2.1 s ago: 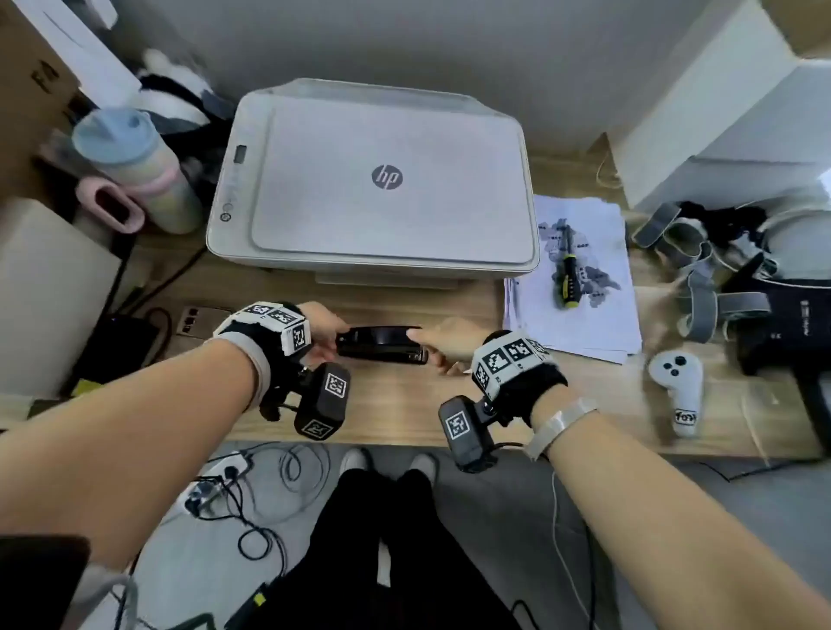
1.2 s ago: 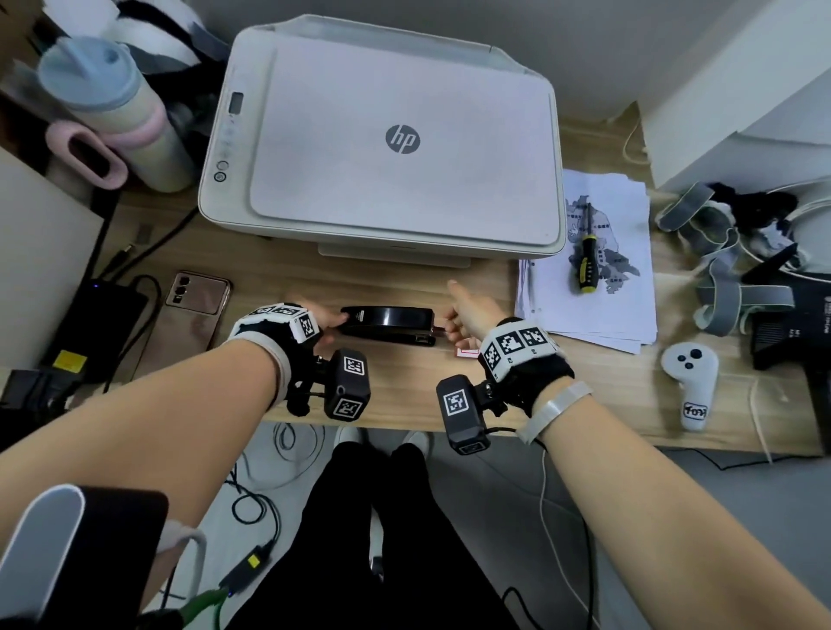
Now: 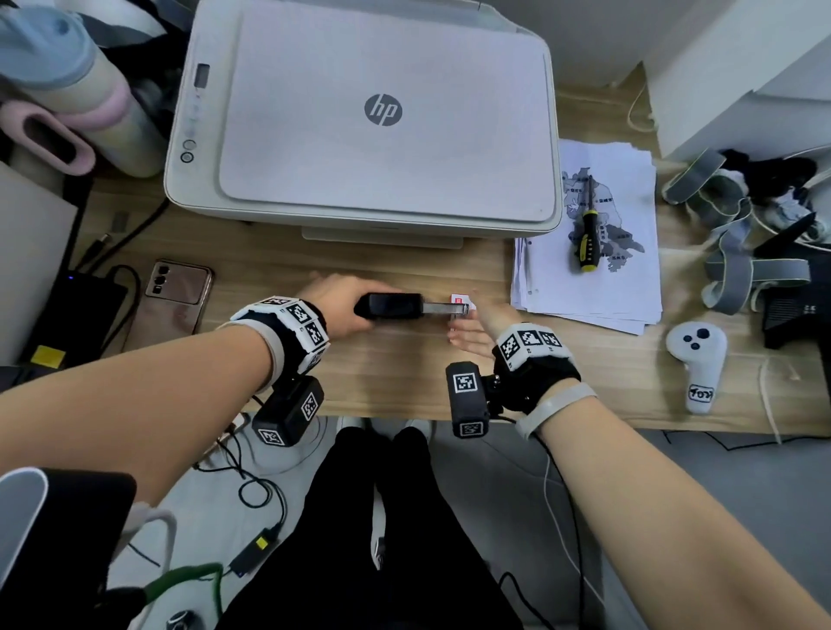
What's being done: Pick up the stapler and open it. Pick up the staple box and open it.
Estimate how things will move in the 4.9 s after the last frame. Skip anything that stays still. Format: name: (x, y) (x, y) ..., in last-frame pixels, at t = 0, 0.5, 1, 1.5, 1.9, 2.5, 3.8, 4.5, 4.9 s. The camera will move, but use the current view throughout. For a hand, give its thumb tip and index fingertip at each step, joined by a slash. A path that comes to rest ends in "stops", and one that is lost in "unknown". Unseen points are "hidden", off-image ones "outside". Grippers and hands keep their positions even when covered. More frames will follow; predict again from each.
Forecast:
black stapler: (387, 307) (389, 309) (393, 313) (389, 309) (381, 310) (389, 315) (355, 285) (362, 281) (380, 286)
left hand: (374, 318)/(405, 288) (364, 347)/(382, 282) (385, 364)/(387, 291) (401, 325)/(390, 296) (387, 287)/(375, 313) (390, 291)/(375, 324) (338, 301)/(356, 281) (373, 294)/(382, 270) (410, 293)/(402, 261)
right hand: (467, 292)/(460, 314) (454, 289)/(442, 293) (451, 274)/(442, 276) (481, 267)/(452, 271) (467, 294)/(452, 286) (427, 282)/(425, 304) (498, 301)/(493, 297) (449, 314)/(466, 292) (448, 298)/(455, 296)

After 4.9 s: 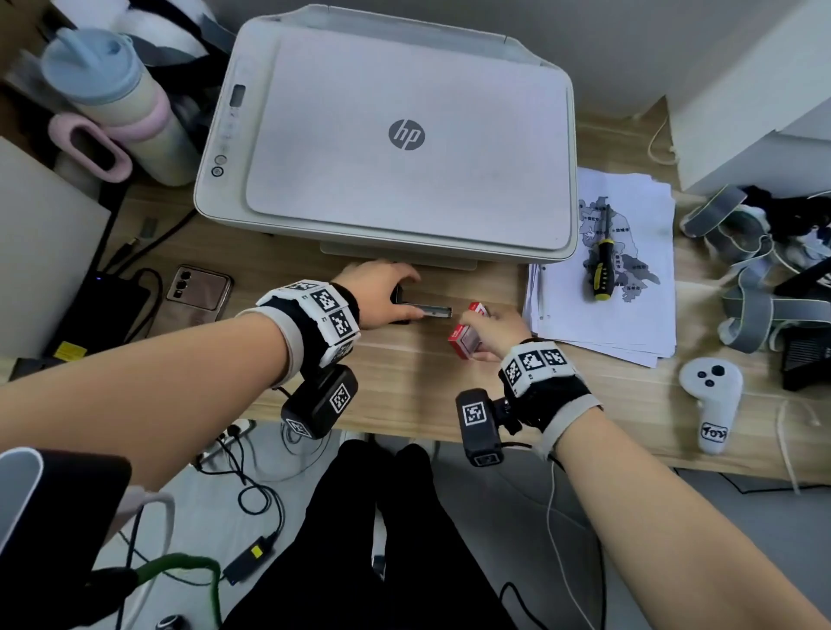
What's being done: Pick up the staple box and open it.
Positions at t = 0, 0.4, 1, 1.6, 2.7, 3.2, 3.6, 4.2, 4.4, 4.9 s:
black stapler: (393, 304) (391, 314) (388, 334) stops
red and white staple box: (469, 330) (457, 308) (423, 288) (414, 290) (415, 280) (408, 277) (409, 280) (412, 286) (414, 285) (405, 284)
left hand: (422, 312)/(417, 279) (455, 325)/(459, 278) (416, 311)/(420, 281) (413, 320)/(412, 285) (417, 308)/(424, 274) (407, 300)/(415, 270) (395, 298)/(413, 272) (418, 309)/(422, 278) (422, 307)/(424, 277) (411, 310)/(414, 277)
right hand: (459, 318)/(466, 317) (458, 298)/(449, 308) (446, 284)/(446, 296) (454, 290)/(437, 270) (448, 274)/(441, 264) (429, 306)/(428, 264) (467, 298)/(454, 268) (433, 291)/(428, 295) stops

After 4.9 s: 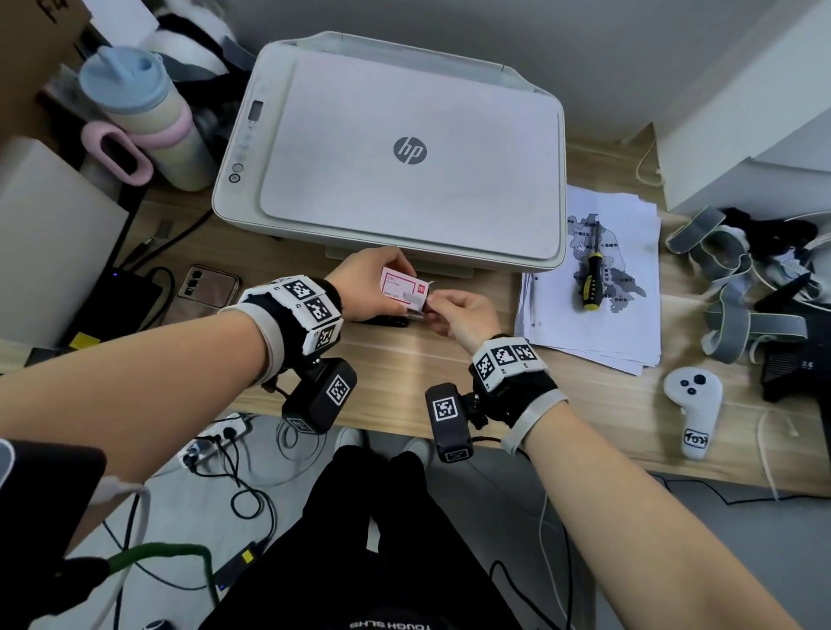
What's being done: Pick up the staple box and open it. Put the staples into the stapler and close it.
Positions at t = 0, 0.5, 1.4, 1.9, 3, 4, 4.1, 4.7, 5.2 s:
black stapler: (386, 320) (386, 320) (386, 320) (386, 320) hidden hidden hidden (382, 300) (377, 299)
red and white staple box: (404, 288) (403, 285) (412, 284) (417, 292) (421, 287) (418, 292) (420, 295) (476, 338) (466, 340)
silver staple strip: hidden (459, 294) hidden hidden hidden hidden hidden (510, 332) (503, 328)
left hand: (409, 311)/(412, 281) (407, 306)/(414, 273) (424, 298)/(428, 261) (431, 309)/(431, 275) (432, 310)/(439, 262) (438, 305)/(434, 272) (439, 306)/(435, 274) (422, 305)/(425, 283) (383, 321)/(388, 274)
right hand: (429, 298)/(424, 296) (460, 293)/(460, 291) (447, 272)/(445, 287) (435, 273)/(442, 285) (439, 269)/(429, 276) (445, 285)/(442, 274) (446, 285)/(442, 279) (480, 326)/(499, 340) (481, 318)/(485, 335)

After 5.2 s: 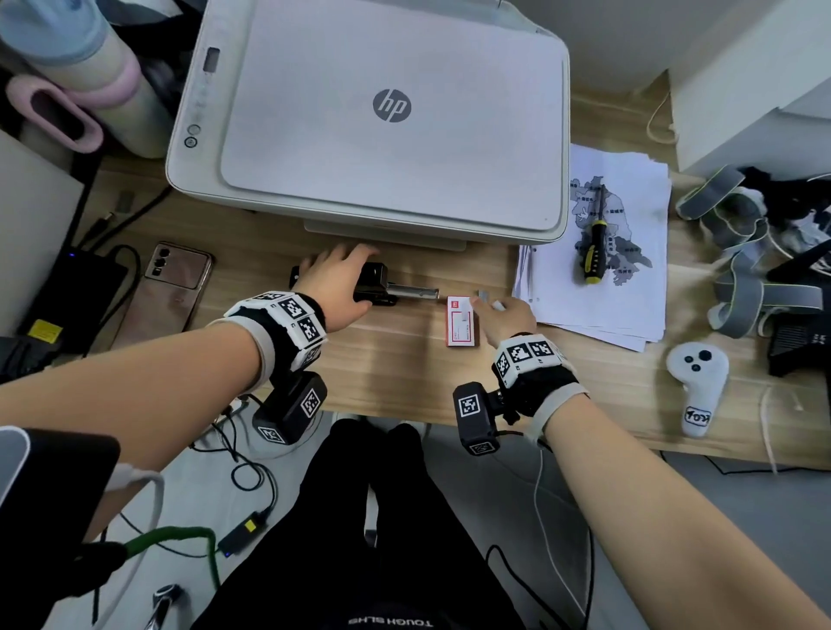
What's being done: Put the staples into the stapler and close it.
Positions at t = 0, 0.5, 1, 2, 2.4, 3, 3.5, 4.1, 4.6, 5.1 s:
black stapler: (355, 282) (355, 280) (356, 282) (357, 282) (353, 283) (364, 312) (364, 310) (382, 326) (386, 316) (392, 318)
silver staple strip: (499, 305) (457, 282) (427, 281) (417, 292) (415, 290) hidden hidden hidden hidden hidden
left hand: (368, 301)/(373, 249) (361, 299)/(370, 254) (362, 296)/(368, 271) (366, 297)/(369, 275) (338, 293)/(349, 291) (394, 319)/(396, 249) (360, 344)/(388, 276) (367, 347)/(371, 272) (369, 333)/(362, 263) (366, 341)/(370, 291)
right hand: (474, 295)/(480, 313) (460, 273)/(442, 275) (420, 277)/(421, 273) (414, 295)/(421, 274) (428, 290)/(436, 282) (409, 299)/(406, 273) (366, 340)/(372, 332) (368, 304)/(392, 326) (380, 336)/(414, 324) (387, 360)/(418, 353)

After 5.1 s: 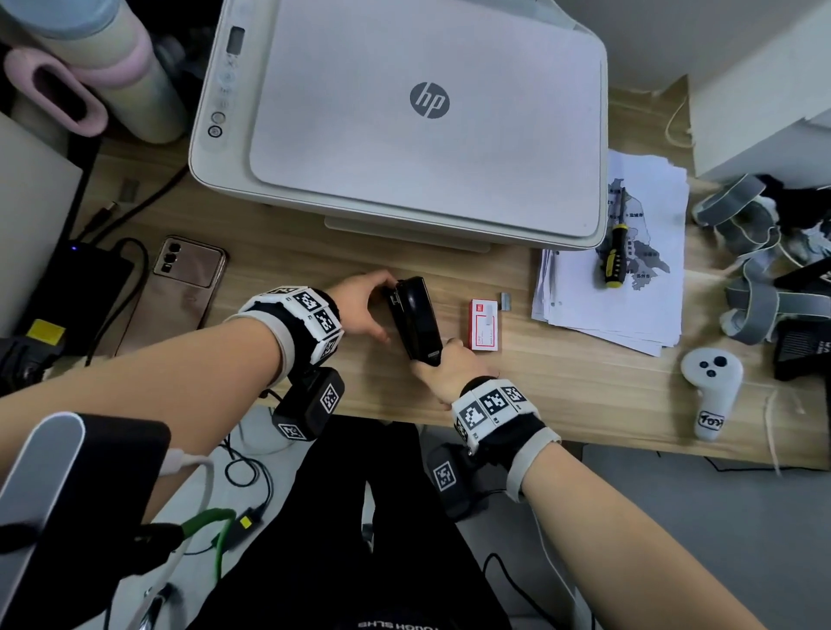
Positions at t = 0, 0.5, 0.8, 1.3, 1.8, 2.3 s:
black stapler: (417, 321) (412, 322) (398, 331) (399, 306) stops
red and white staple box: (484, 325) (484, 325) (484, 325) (477, 325) (481, 321) (467, 319)
left hand: (392, 346)/(393, 292) (394, 351)/(395, 302) (422, 338)/(400, 339) (378, 306)/(418, 293) (381, 313)/(423, 294) (377, 304)/(422, 288)
right hand: (411, 364)/(439, 356) (398, 369)/(429, 365) (416, 369)/(407, 345) (463, 310)/(460, 307) (474, 328)/(503, 311) (466, 325)/(495, 308)

